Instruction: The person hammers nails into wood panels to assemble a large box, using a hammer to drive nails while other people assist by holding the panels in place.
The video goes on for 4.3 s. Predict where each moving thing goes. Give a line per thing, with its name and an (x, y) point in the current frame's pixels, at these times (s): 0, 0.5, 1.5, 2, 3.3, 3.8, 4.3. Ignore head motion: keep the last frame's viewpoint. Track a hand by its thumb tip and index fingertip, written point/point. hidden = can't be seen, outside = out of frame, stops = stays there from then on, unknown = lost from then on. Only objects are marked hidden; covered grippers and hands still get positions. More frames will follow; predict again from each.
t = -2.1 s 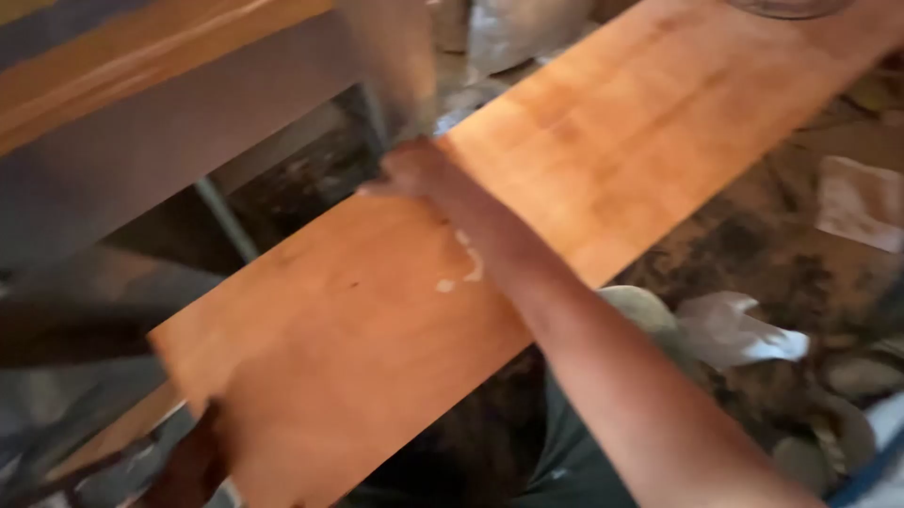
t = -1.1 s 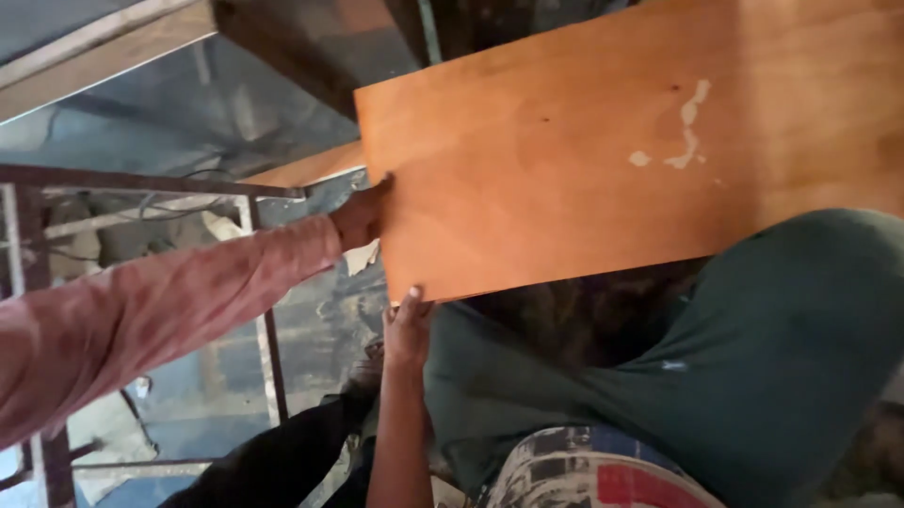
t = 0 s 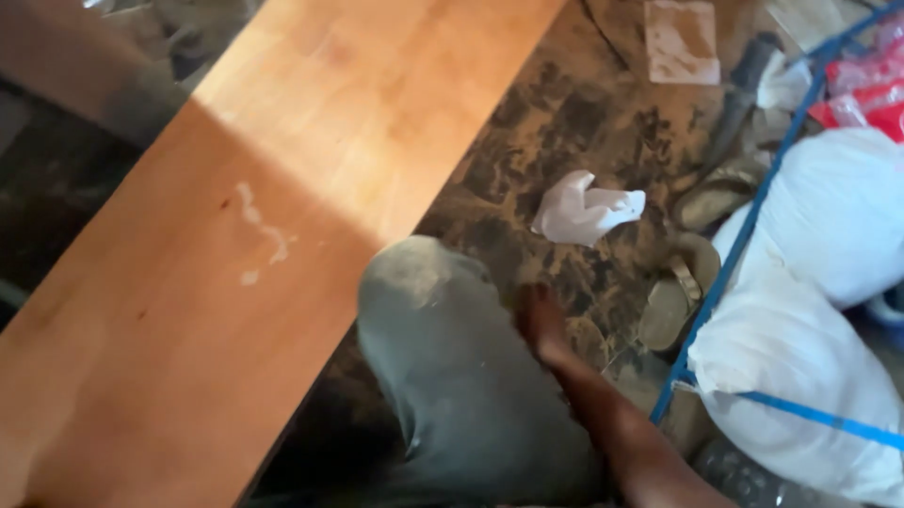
hammer with wooden handle: hidden hidden hidden (304, 435) (305, 433) (304, 461) (295, 469)
long orange plywood panel: (275, 212) (302, 204) (259, 254) (264, 252) (235, 278) stops
left hand: (201, 472)/(200, 454) (221, 440)/(221, 425) outside outside (201, 501)/(190, 501) (203, 506)/(192, 506) (210, 505)/(196, 505)
right hand: (522, 309)/(522, 290) (456, 290)/(453, 271) unknown

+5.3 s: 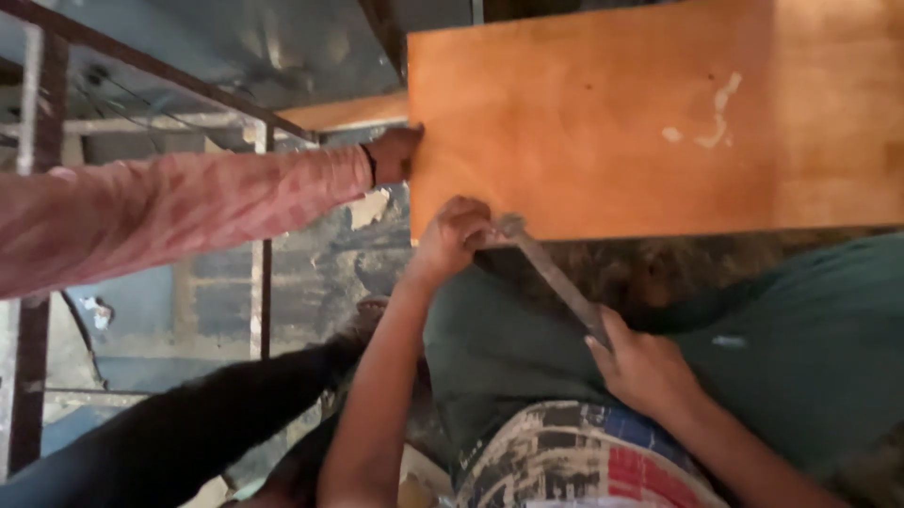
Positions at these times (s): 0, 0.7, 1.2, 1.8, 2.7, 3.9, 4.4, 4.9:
hammer with wooden handle: (554, 275) (565, 275) (558, 263) (617, 254) (599, 263) (555, 252) (565, 239) (576, 259)
left hand: (484, 236)/(487, 227) (435, 217)/(443, 205) (444, 222)/(453, 209) (448, 226)/(454, 212) (448, 232)/(454, 214) (450, 231)/(459, 216) (447, 230)/(456, 214) (441, 232)/(442, 224)
right hand: (591, 345)/(601, 306) (597, 343)/(608, 305) (593, 344)/(603, 300) (614, 347)/(628, 313) (600, 338)/(609, 307) (587, 314)/(604, 291) (590, 308)/(609, 281) (596, 323)/(614, 307)

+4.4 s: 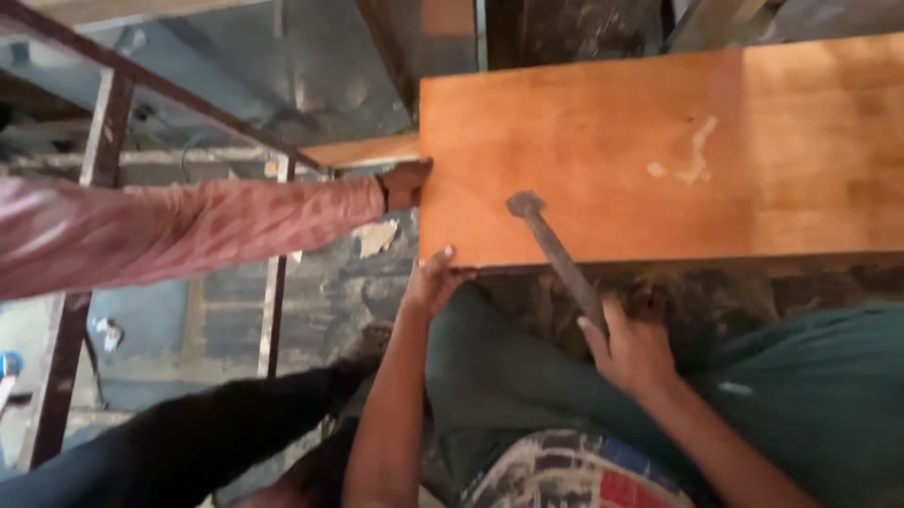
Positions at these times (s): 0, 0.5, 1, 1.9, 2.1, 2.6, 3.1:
hammer with wooden handle: (559, 258) (570, 278) (727, 307) outside (824, 364) (692, 339) (626, 317)
left hand: (448, 248)/(457, 234) (441, 250)/(443, 242) (509, 242)/(536, 228) (487, 212)/(498, 191) (569, 249)/(588, 239) (578, 246)/(587, 239) (573, 245)/(578, 225)
right hand: (582, 323)/(600, 298) (589, 339)/(606, 325) (704, 351)/(694, 340) (879, 433)/(864, 423) (783, 403)/(773, 391) (683, 398)/(694, 398) (639, 383)/(660, 358)

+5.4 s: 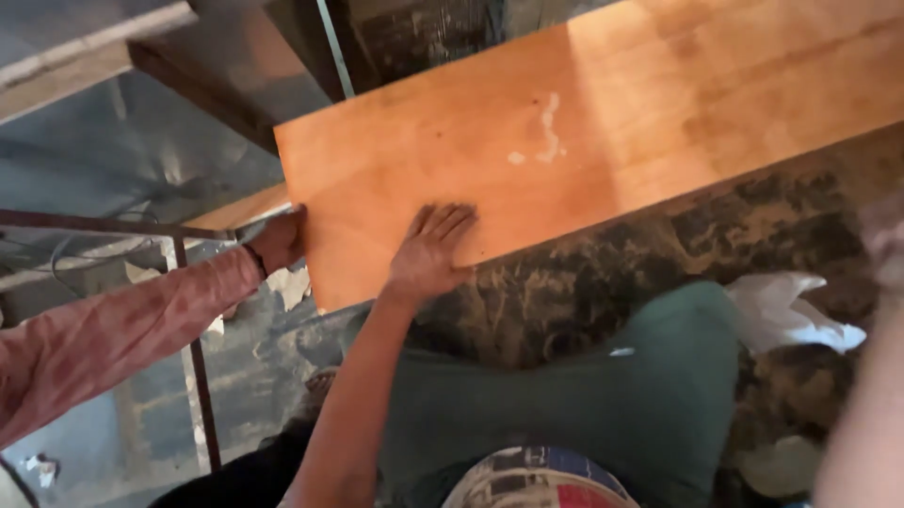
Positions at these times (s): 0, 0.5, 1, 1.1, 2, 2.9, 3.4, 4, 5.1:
hammer with wooden handle: hidden (670, 249) (704, 294) (696, 301) (661, 316) (650, 316) (632, 321) (624, 324) (613, 327)

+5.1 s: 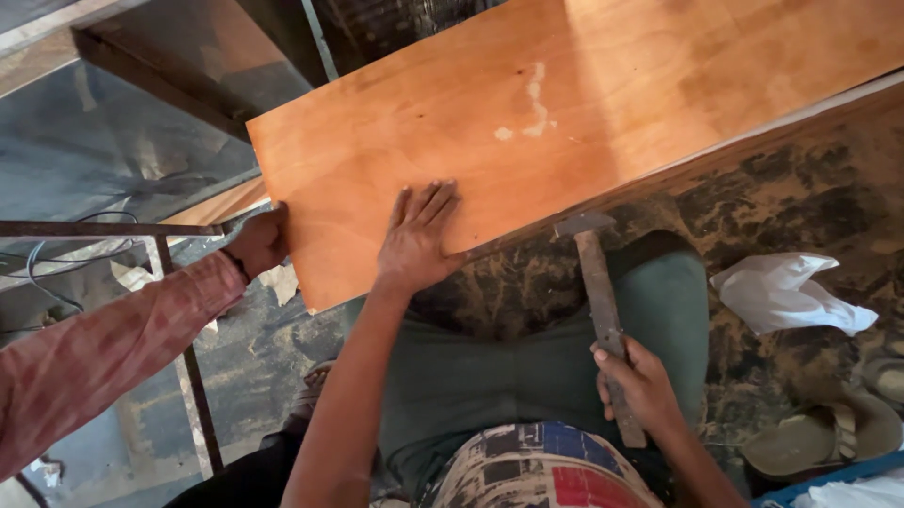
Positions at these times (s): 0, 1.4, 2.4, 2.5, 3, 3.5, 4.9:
hammer with wooden handle: (603, 313) (581, 302) (629, 271) (579, 285) (544, 286) (530, 284) (534, 276)
right hand: (599, 348)/(593, 347) (582, 352)/(593, 355) (578, 346)/(593, 324) (564, 348)/(578, 327) (554, 343)/(572, 325) (555, 336)/(571, 320) (560, 328)/(580, 314)

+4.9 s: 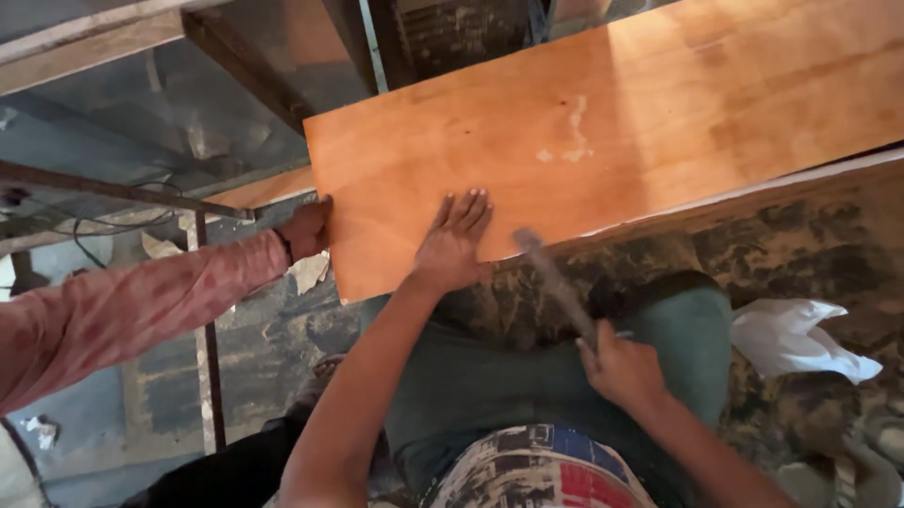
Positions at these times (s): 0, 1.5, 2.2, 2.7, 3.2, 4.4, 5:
hammer with wooden handle: (557, 286) hidden hidden hidden hidden (620, 268) (623, 276)
small metal nail: hidden hidden hidden (709, 320) (544, 196) (561, 215) (557, 219)
left hand: (491, 269)/(488, 204) (510, 314)/(532, 291) (568, 311)/(581, 289) (708, 318)/(714, 309) (543, 194)/(544, 185) (557, 223)/(555, 217) (544, 223)/(550, 215)
right hand: (579, 339)/(599, 327) (781, 300)/(784, 296) (828, 326)/(834, 329) (704, 327)/(691, 322) (677, 398)/(689, 403) (648, 329)/(657, 296) (647, 339)/(658, 314)

